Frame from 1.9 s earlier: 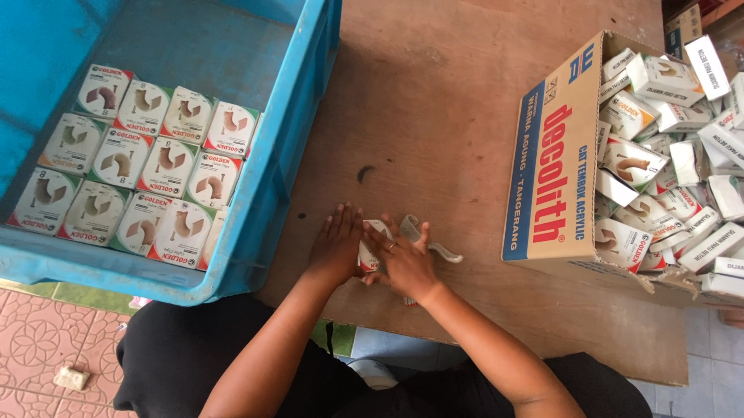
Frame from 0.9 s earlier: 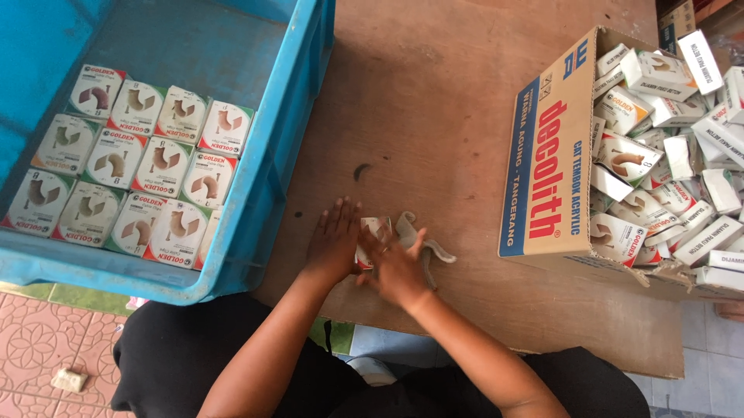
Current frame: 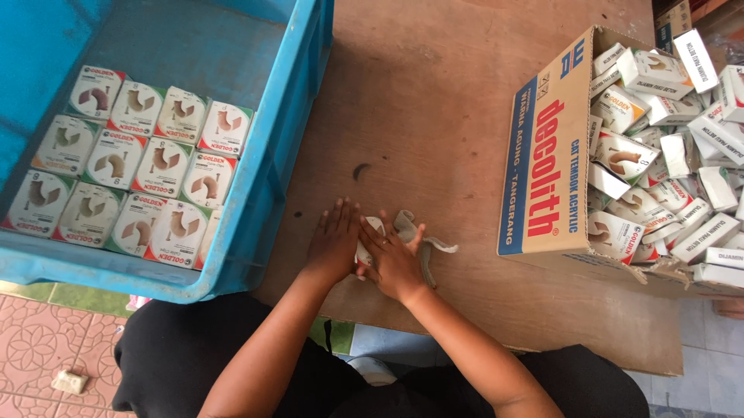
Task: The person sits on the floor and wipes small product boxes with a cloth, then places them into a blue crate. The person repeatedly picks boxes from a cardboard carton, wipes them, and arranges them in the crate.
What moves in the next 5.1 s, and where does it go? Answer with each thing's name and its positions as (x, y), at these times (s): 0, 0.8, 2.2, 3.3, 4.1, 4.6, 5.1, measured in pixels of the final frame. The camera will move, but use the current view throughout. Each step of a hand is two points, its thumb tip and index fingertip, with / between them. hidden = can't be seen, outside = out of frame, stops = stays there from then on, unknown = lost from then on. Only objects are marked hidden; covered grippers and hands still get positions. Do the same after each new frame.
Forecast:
small white Golden cable clip box: (369, 242) (373, 243) (372, 245) (380, 251) (64, 88) (134, 173) (136, 201)
grey-white cloth work glove: (416, 243) (416, 261) stops
left hand: (359, 273)/(356, 209) (362, 275)/(365, 213) (357, 274)/(366, 218) (366, 308)/(368, 202) (60, 152)/(61, 50) (111, 204)/(140, 134) (106, 230)/(142, 166)
right hand: (350, 277)/(356, 229) (364, 284)/(367, 217) (377, 275)/(371, 227) (389, 297)/(377, 204) (105, 144)/(57, 29) (167, 208)/(156, 139) (141, 239)/(156, 167)

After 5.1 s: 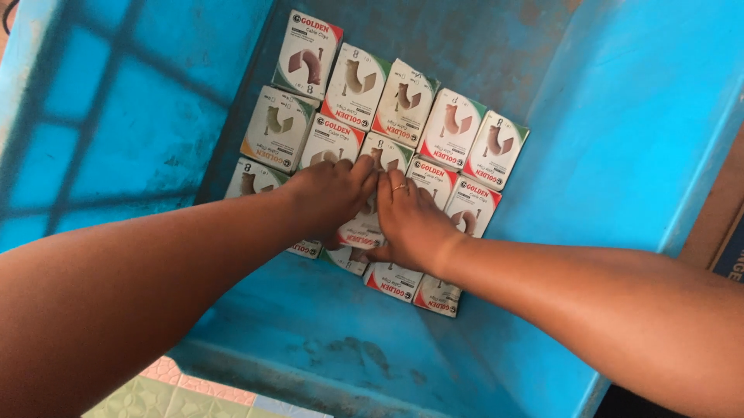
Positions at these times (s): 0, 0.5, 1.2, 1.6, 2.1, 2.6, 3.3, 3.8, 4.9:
small white Golden cable clip box: (364, 218) (360, 235) (355, 241) (353, 240) (349, 245) stops
left hand: (331, 246)/(369, 173) (334, 248)/(357, 196) (338, 252)/(348, 203) (338, 249)/(341, 210) (342, 206)/(375, 156) (375, 214)/(374, 116) (728, 414)/outside outside outside
right hand: (365, 261)/(381, 175) (364, 265)/(380, 202) (367, 265)/(382, 205) (375, 270)/(380, 205) (362, 260)/(379, 196) (354, 240)/(355, 138) outside outside outside

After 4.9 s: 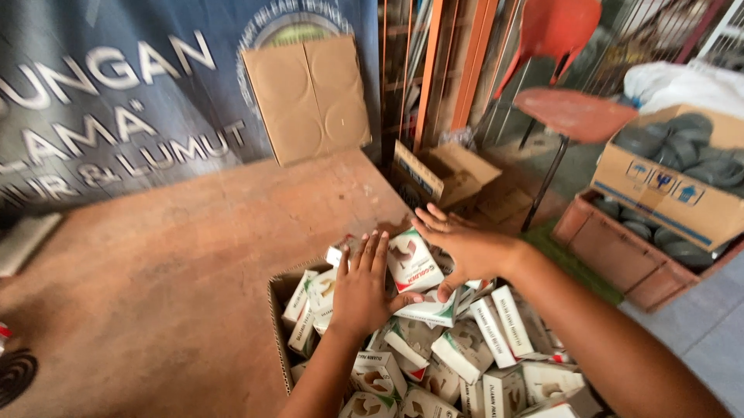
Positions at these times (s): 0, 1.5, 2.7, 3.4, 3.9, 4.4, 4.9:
small white Golden cable clip box: (413, 261) outside outside outside outside outside outside
left hand: (427, 304)/(384, 235) outside outside outside outside outside outside
right hand: (436, 309)/(413, 220) outside outside outside outside outside outside

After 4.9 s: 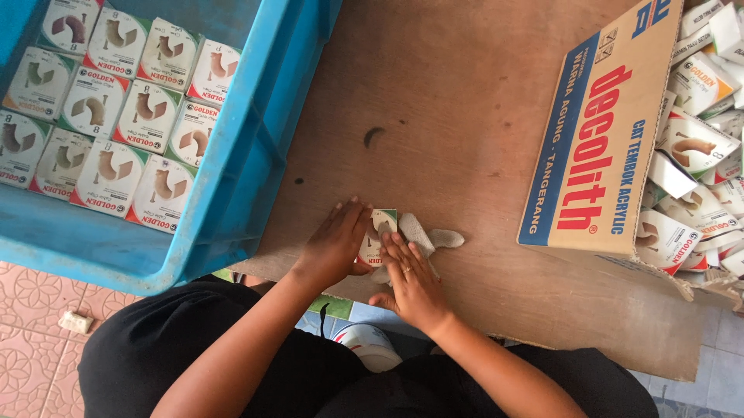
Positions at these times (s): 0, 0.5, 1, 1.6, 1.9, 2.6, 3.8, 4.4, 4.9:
right hand: (364, 306)/(380, 251) (365, 293)/(383, 225) (358, 292)/(382, 227) (364, 299)/(375, 246) (362, 297)/(373, 251) (363, 256)/(383, 219) (363, 265)/(378, 228) (366, 257)/(378, 221) (368, 254)/(379, 225)

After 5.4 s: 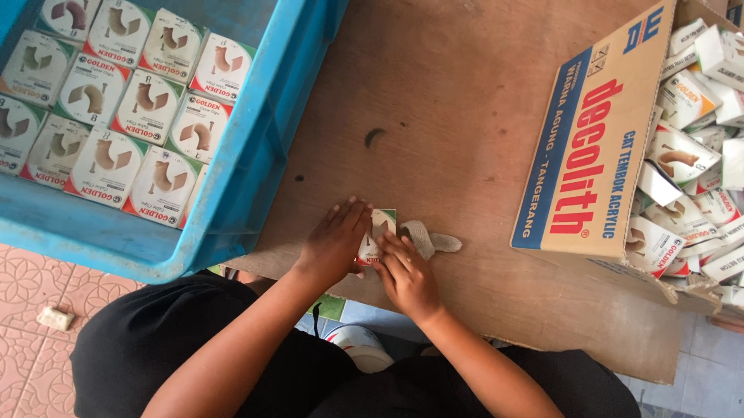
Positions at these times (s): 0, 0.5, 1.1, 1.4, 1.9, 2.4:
left hand: (360, 280)/(368, 212) (363, 279)/(361, 204) (358, 274)/(358, 204) stops
right hand: (369, 264)/(376, 254) (387, 271)/(381, 255) (364, 297)/(360, 267) (365, 317)/(366, 257) (374, 280)/(396, 228) (344, 294)/(360, 225)

